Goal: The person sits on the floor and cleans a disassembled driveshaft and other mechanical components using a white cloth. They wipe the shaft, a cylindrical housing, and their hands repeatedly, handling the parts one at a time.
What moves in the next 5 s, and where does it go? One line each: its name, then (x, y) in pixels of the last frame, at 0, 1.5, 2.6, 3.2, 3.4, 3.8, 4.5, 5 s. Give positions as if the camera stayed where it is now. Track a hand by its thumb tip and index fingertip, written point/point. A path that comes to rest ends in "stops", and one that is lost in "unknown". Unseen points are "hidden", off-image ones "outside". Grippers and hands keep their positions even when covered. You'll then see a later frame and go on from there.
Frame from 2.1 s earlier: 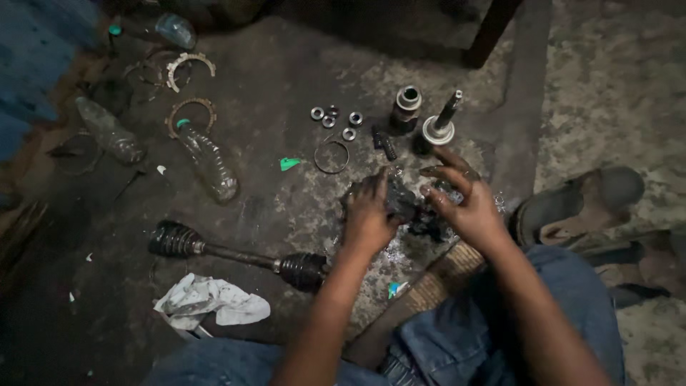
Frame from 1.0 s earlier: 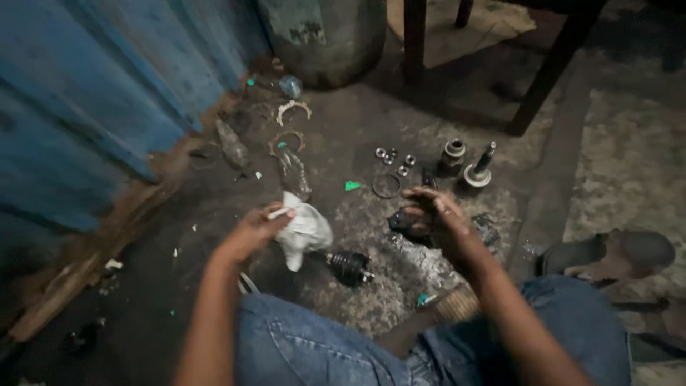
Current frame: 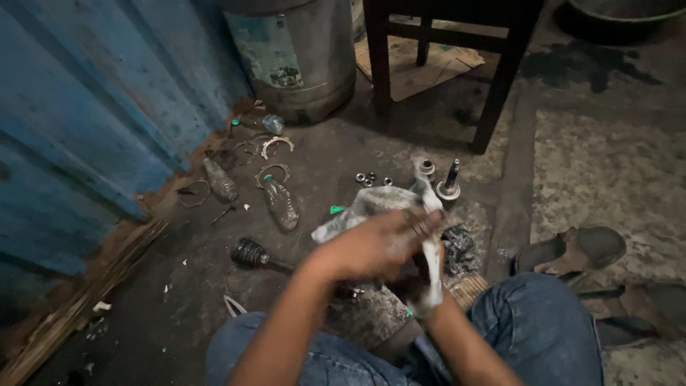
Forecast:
white cloth: (386, 206) (428, 213) (374, 222) (392, 241) (349, 239) (361, 222) (389, 235) (373, 266)
left hand: (434, 212)/(423, 219) (442, 243)/(420, 201) (333, 195)/(371, 201) (387, 243)/(391, 262) (295, 208)/(326, 216) (291, 206)/(344, 187) (318, 235)/(355, 200) (323, 231)/(353, 216)
right hand: (425, 215)/(393, 209) (421, 235)/(394, 212) (479, 243)/(402, 198) (490, 233)/(411, 201) (502, 233)/(438, 195) (441, 241)/(388, 229) (393, 235)/(397, 214) (390, 303)/(369, 277)

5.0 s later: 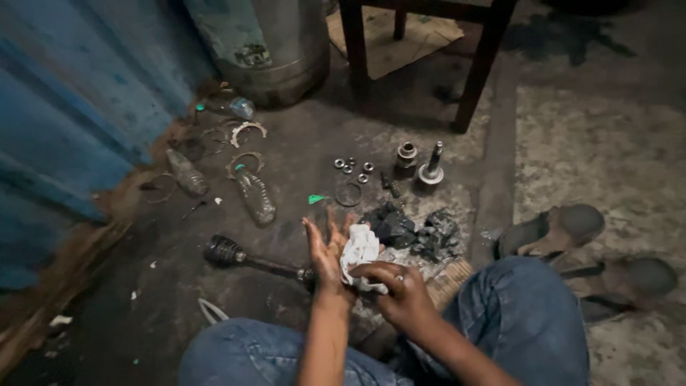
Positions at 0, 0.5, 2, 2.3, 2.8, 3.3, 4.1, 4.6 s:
white cloth: (361, 255) (383, 242) (373, 239) (420, 289) (398, 241) (344, 234) (408, 237) (365, 229)
left hand: (306, 220)/(337, 201) (375, 236)/(386, 230) (376, 249)/(371, 235) (406, 273)/(408, 251) (399, 254)/(401, 244) (336, 233)/(332, 224) (414, 252)/(413, 242) (371, 242)/(367, 233)
right hand: (381, 292)/(357, 267) (383, 239)/(405, 180) (390, 280)/(375, 260) (378, 293)/(357, 269) (392, 266)/(380, 237) (446, 219)/(397, 186) (467, 214)/(400, 187) (480, 213)/(409, 181)

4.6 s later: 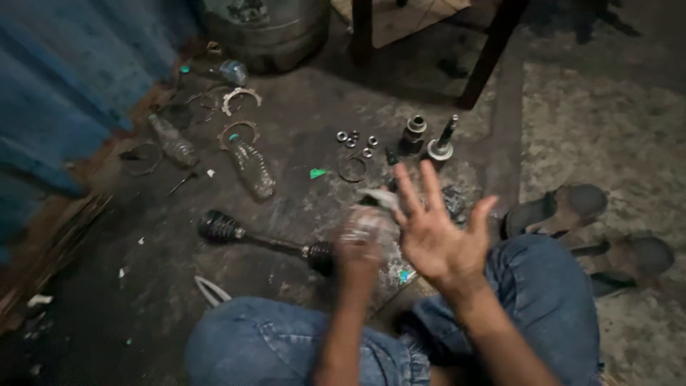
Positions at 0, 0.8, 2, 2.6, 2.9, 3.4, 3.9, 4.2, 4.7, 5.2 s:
white cloth: (375, 212) (443, 231) (382, 223) (421, 198) (372, 207) (414, 230) (384, 223) (380, 220) (452, 238) (456, 234)
driveshaft with black rubber boots: (274, 243) (274, 243) (274, 243) (274, 243) (274, 243) (274, 243) (274, 243) (274, 243) (280, 252) (275, 224)
left hand: (382, 225)/(377, 217) (442, 249)/(450, 237) (363, 219)/(360, 201) (291, 216)/(336, 178) (327, 222)/(375, 197) (322, 227)/(337, 174) (386, 226)/(370, 219) (379, 233)/(372, 221) (282, 225)/(276, 235) (251, 194)/(257, 201)
right hand: (506, 196)/(428, 161) (510, 176)/(468, 149) (464, 218)/(383, 213) (433, 201)/(434, 184) (383, 219)/(381, 198) (428, 243)/(415, 230) (478, 240)/(402, 212) (446, 225)/(422, 204) (463, 225)/(455, 221) (470, 220)/(459, 215)

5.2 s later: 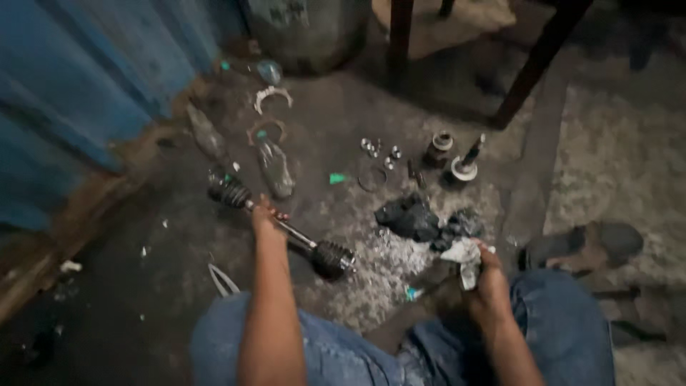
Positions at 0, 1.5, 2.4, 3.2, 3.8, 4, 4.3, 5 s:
white cloth: (465, 258) (311, 214) (375, 208) (370, 219) (472, 210) (464, 215) (478, 218) (443, 200)
driveshaft with black rubber boots: (284, 225) (286, 239) (287, 246) (281, 252) (297, 236) (305, 233) (311, 228) (321, 237)
left hand: (266, 192)/(271, 199) (349, 218)/(346, 214) (355, 233)/(350, 222) (366, 234)/(358, 230) (357, 226)/(345, 222) (355, 220)/(346, 219) (352, 221)/(347, 208) (353, 224)/(348, 225)
right hand: (481, 246)/(470, 239) (365, 219)/(330, 207) (363, 209)/(367, 207) (360, 209)/(374, 206) (527, 194)/(497, 182) (509, 218)/(483, 199) (530, 223)/(490, 202) (457, 204)/(435, 195)

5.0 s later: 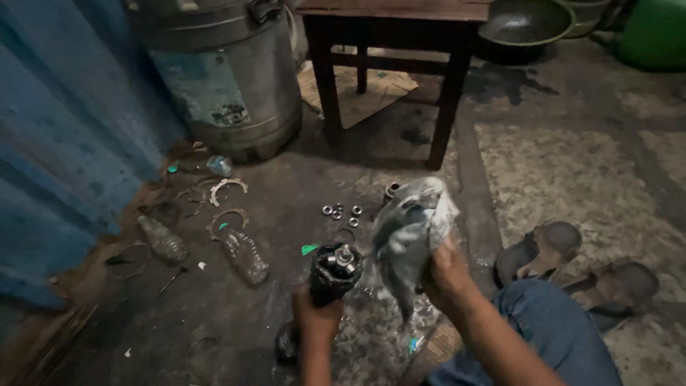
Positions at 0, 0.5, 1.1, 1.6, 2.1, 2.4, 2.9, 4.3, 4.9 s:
white cloth: (413, 236) (347, 266) (358, 257) (352, 265) (367, 275) (355, 281) (357, 278) (340, 269) (411, 277)
driveshaft with black rubber boots: (316, 300) (315, 310) (294, 313) (293, 313) (297, 308) (306, 309) (311, 311) (311, 305) (319, 288)
left hand: (337, 284)/(332, 286) (343, 277)/(334, 266) (327, 288)/(325, 279) (322, 290)/(320, 279) (329, 289)/(324, 276) (341, 280)/(328, 280) (340, 278)/(331, 275) (333, 276)/(326, 265) (345, 270)/(349, 267)
right hand: (425, 236)/(404, 233) (350, 280)/(328, 255) (369, 269)/(364, 247) (373, 279)/(349, 255) (376, 282)/(369, 281) (363, 276)/(354, 267) (347, 269)/(377, 261) (369, 288)/(353, 280) (410, 320)/(426, 324)

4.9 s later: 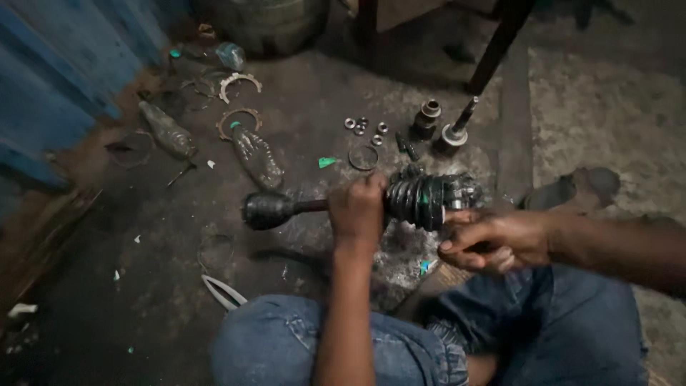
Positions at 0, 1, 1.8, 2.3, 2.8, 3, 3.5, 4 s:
white cloth: (456, 204) (436, 201) (449, 194) (432, 190) (426, 184) (421, 180) (477, 209) (432, 195)
driveshaft with black rubber boots: (343, 204) (372, 231) (393, 231) (378, 233) (371, 229) (366, 220) (311, 200) (306, 199)
left hand: (373, 189)/(378, 187) (426, 241)/(418, 178) (448, 236)/(411, 176) (442, 207)/(392, 168) (425, 201)/(399, 158) (416, 203)/(397, 158) (355, 185)/(322, 147) (349, 191)/(310, 150)
right hand: (445, 247)/(463, 254) (458, 255)/(457, 253) (457, 246)/(453, 248) (444, 221)/(436, 236) (441, 202)/(447, 221) (436, 201)/(441, 216) (509, 205)/(522, 233) (483, 161)/(496, 195)

